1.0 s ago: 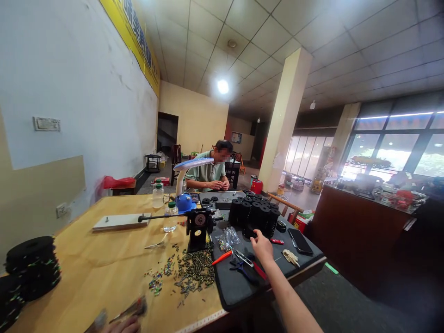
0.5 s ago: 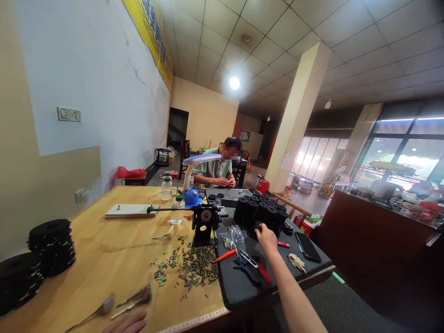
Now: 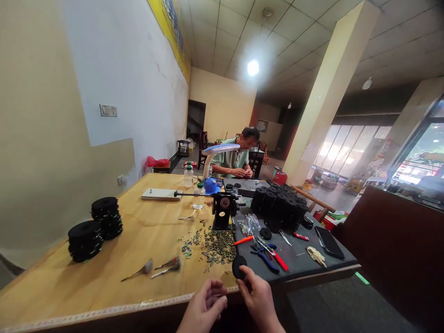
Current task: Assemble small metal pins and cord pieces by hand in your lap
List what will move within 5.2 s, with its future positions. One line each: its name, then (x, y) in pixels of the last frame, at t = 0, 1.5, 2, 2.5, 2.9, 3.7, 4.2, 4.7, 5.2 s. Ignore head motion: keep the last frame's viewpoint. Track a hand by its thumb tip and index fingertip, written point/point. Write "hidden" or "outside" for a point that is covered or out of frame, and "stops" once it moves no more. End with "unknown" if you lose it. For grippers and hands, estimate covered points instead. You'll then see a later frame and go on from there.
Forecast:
black foam spool: (239, 267) hidden (256, 299) (261, 268) stops
left hand: (229, 294)/(225, 287) (185, 284)/(188, 296) (143, 307)/(152, 310) (103, 321)/(117, 326) (188, 324)/outside (205, 329)/outside (207, 329)/outside (178, 302)/(184, 300) (167, 264)/(173, 266)

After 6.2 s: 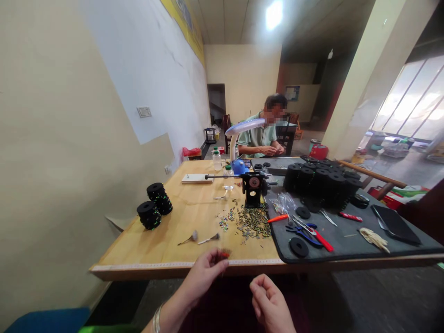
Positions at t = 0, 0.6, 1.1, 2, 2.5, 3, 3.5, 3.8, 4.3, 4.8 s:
wire-loop bundle with orange beads: (221, 256) (234, 289) (234, 294) (225, 289) (226, 289) (227, 291) (228, 291) (226, 288) (229, 292) (231, 293)
left hand: (229, 260)/(228, 260) (243, 298)/(234, 301) (246, 302)/(235, 305) (241, 290)/(235, 294) (241, 290)/(236, 295) (242, 291)/(237, 297) (241, 292)/(236, 297) (240, 290)/(235, 296) (241, 294)/(237, 299) (245, 297)/(239, 300)
right hand: (253, 281)/(255, 292) (241, 287)/(246, 299) (239, 290)/(244, 302) (241, 288)/(246, 303) (241, 289)/(246, 304) (241, 287)/(247, 302) (242, 287)/(247, 301) (241, 292)/(247, 306) (242, 287)/(246, 296) (246, 283)/(249, 295)

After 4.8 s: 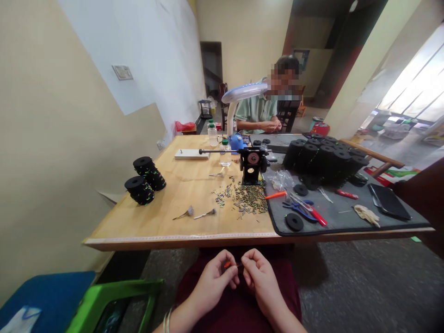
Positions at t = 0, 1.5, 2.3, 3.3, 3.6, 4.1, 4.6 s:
wire-loop bundle with orange beads: (228, 265) (225, 267) (210, 249) (221, 266) (213, 258) (212, 221) (212, 226)
gray wire-loop bundle with white stem: (208, 213) (208, 213) (208, 213) (208, 213) (208, 213) (208, 213) (211, 200)
left hand: (241, 267)/(235, 269) (238, 268)/(236, 272) (224, 247)/(224, 247) (233, 261)/(233, 269) (224, 255)/(224, 259) (213, 222)/(215, 212) (207, 202)/(213, 198)
right hand: (243, 255)/(245, 263) (240, 258)/(243, 267) (244, 270)/(247, 274) (232, 262)/(231, 253) (230, 264)/(235, 271) (243, 253)/(246, 262) (244, 255)/(247, 264)

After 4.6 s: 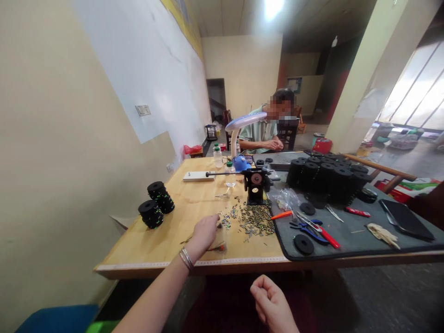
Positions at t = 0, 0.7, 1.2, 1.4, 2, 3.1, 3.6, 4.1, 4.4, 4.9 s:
gray wire-loop bundle with white stem: (217, 222) (238, 294) (241, 291) (242, 292) (240, 289) (237, 287) (241, 292) (239, 291) (234, 289) (221, 277)
left hand: (214, 224)/(219, 220) (245, 294)/(238, 297) (249, 296)/(238, 301) (249, 298)/(240, 303) (251, 294)/(245, 296) (247, 292)/(242, 298) (250, 298)/(245, 307) (249, 299)/(247, 308) (246, 292)/(246, 295) (231, 274)/(231, 278)
right hand: (252, 282)/(256, 294) (250, 286)/(253, 299) (248, 287)/(252, 300) (245, 287)/(249, 299) (246, 285)/(251, 297) (245, 291)/(252, 307) (248, 286)/(251, 298) (250, 285)/(254, 298) (245, 294)/(248, 301) (251, 304)/(258, 310)

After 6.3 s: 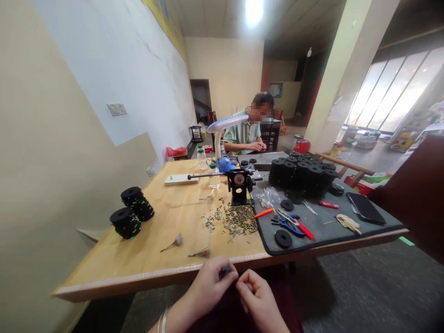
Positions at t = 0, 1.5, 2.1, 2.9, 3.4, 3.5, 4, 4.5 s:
gray wire-loop bundle with white stem: (225, 271) (221, 288) (220, 288) stops
left hand: (234, 269)/(234, 276) (238, 285)/(231, 287) (237, 286)/(229, 289) (234, 285)/(230, 289) (233, 287)/(231, 291) (233, 288)/(231, 291) (233, 286)/(231, 290) (233, 288)/(232, 295)
right hand: (237, 281)/(241, 292) (237, 291)/(240, 307) (234, 296)/(239, 304) stops

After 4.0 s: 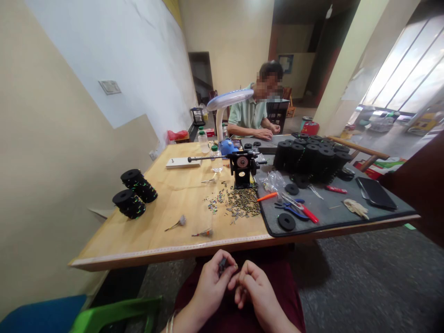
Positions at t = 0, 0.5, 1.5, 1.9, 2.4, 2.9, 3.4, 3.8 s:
gray wire-loop bundle with white stem: (223, 266) (224, 268) (222, 268) (217, 264) (179, 255) (220, 265) (220, 266) (225, 268)
left hand: (235, 264)/(233, 267) (235, 266)/(235, 271) (238, 268)/(235, 272) (230, 257)/(227, 265) (193, 245)/(191, 253) (233, 262)/(232, 274) (235, 270)/(232, 268) (233, 270)/(229, 263)
right hand: (237, 274)/(242, 279) (237, 271)/(242, 280) (236, 268)/(240, 278) (234, 272)/(236, 282) (261, 250)/(256, 251) (256, 266)/(249, 253) (234, 271)/(240, 282) (241, 263)/(245, 274)

